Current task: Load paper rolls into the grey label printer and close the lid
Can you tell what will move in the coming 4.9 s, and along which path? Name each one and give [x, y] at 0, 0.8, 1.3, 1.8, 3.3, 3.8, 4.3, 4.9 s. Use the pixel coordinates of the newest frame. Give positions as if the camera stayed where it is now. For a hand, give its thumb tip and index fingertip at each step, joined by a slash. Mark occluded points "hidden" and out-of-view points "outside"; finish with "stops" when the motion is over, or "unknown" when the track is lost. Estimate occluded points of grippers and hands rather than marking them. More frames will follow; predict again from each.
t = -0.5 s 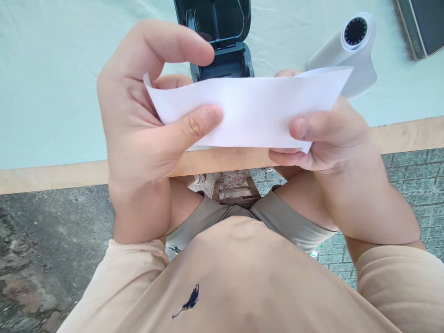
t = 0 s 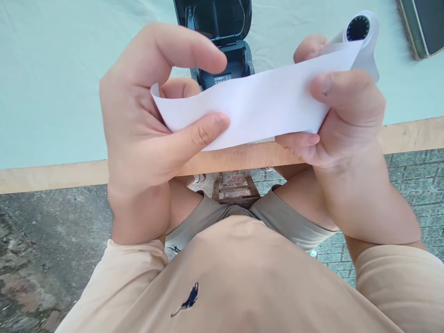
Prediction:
white paper roll with narrow core: [305, 93] hidden [308, 165] [280, 179] [251, 122] [261, 134] [287, 141] [289, 117]

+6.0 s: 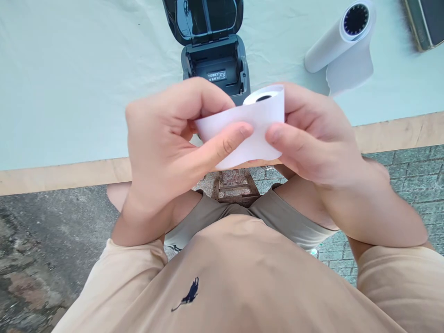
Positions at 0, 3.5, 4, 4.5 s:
thin paper roll with wide black core: hidden [182, 82] [175, 74] [234, 109]

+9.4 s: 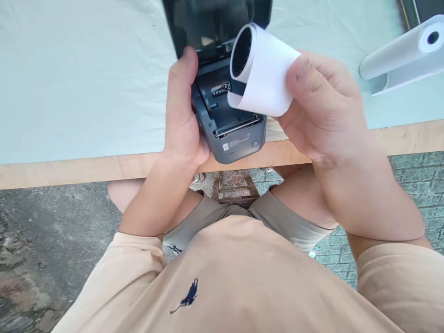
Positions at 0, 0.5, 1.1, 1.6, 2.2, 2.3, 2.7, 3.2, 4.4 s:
grey label printer: [225, 97] [229, 94] [244, 97] [235, 86] [245, 93] [245, 94] [243, 90] [243, 89] [237, 81]
thin paper roll with wide black core: [264, 68] [273, 112] [258, 106] [239, 89] [253, 98] [253, 95] [247, 88] [243, 91] [245, 101]
left hand: [187, 41]/[240, 41] [205, 44]/[254, 65] [230, 68]/[234, 59] [237, 82]/[223, 50] [252, 95]/[242, 60] [249, 88]/[246, 57] [243, 72]/[236, 55] [250, 82]/[235, 56] [244, 97]/[217, 55]
right hand: [293, 60]/[262, 91] [288, 93]/[256, 111] [269, 90]/[257, 116] [271, 92]/[281, 79] [266, 108]/[265, 96] [268, 108]/[264, 97] [271, 88]/[279, 81] [262, 89]/[274, 81] [257, 106]/[294, 104]

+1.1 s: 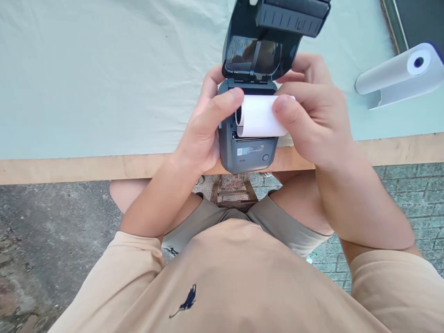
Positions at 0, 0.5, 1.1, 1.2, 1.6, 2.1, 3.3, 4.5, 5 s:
grey label printer: [250, 106] [242, 96] [251, 103] [251, 103] [249, 100] [249, 99] [244, 92] [266, 84] [265, 85]
thin paper roll with wide black core: [262, 115] [246, 99] [258, 107] [258, 105] [252, 98] [249, 101] [250, 110] [262, 122] [256, 125]
left hand: [238, 80]/[243, 72] [244, 93]/[233, 65] [257, 105]/[250, 73] [254, 99]/[253, 71] [250, 84]/[244, 69] [256, 94]/[244, 70] [250, 106]/[226, 67] [257, 108]/[249, 80] [268, 119]/[254, 86]
right hand: [274, 102]/[261, 123] [275, 103]/[284, 92] [270, 117]/[269, 106] [271, 117]/[268, 107] [275, 99]/[282, 94] [267, 101]/[278, 94] [261, 115]/[296, 114] [272, 103]/[290, 37] [264, 131]/[278, 23]

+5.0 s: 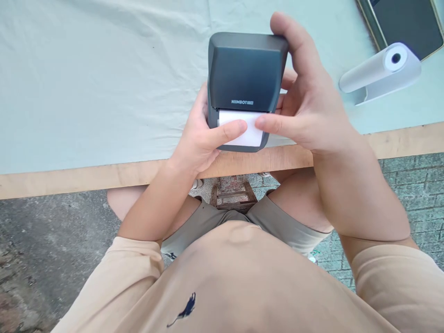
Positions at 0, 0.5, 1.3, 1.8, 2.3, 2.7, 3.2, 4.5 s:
grey label printer: [245, 90] [249, 91] [247, 90] [252, 85] [246, 80] [244, 89] [236, 61] [244, 61]
white paper roll with narrow core: [375, 69] [375, 69] [375, 69] [375, 69] [375, 69] [375, 69] hidden [317, 42]
thin paper roll with wide black core: [241, 129] [244, 129] [246, 127] [250, 115] [252, 90] [264, 106] hidden [326, 94]
left hand: [251, 123]/[238, 90] [249, 128]/[235, 88] [215, 73]/[242, 78] [218, 79]/[239, 86] [213, 75]/[235, 81] [228, 80]/[244, 95] [201, 66]/[231, 60] [210, 64]/[237, 61]
right hand: [247, 134]/[252, 31] [264, 82]/[263, 46] [250, 92]/[253, 37] [267, 100]/[275, 18] unknown

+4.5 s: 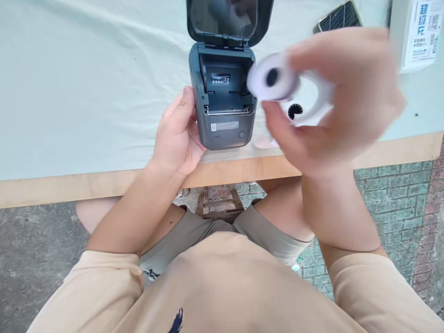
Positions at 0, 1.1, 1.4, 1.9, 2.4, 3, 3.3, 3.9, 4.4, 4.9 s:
grey label printer: [223, 83] [222, 86] [222, 92] [224, 96] [230, 106] [229, 104] [226, 97] [228, 87] [226, 90] [227, 85]
white paper roll with narrow core: [276, 79] [226, 104] [224, 105] [226, 108] [231, 133] [229, 133] [225, 130] [230, 98] [235, 114] [334, 27]
left hand: [192, 84]/[216, 83] [225, 120]/[220, 100] [221, 117]/[217, 104] [220, 120]/[218, 103] [227, 134]/[221, 110] [208, 86]/[227, 100] [193, 86]/[216, 96] [194, 90]/[211, 95] [206, 95]/[218, 103] [194, 88]/[210, 98]
right hand: [265, 77]/[254, 54] [277, 99]/[272, 106] [201, 236]/[197, 227] unknown

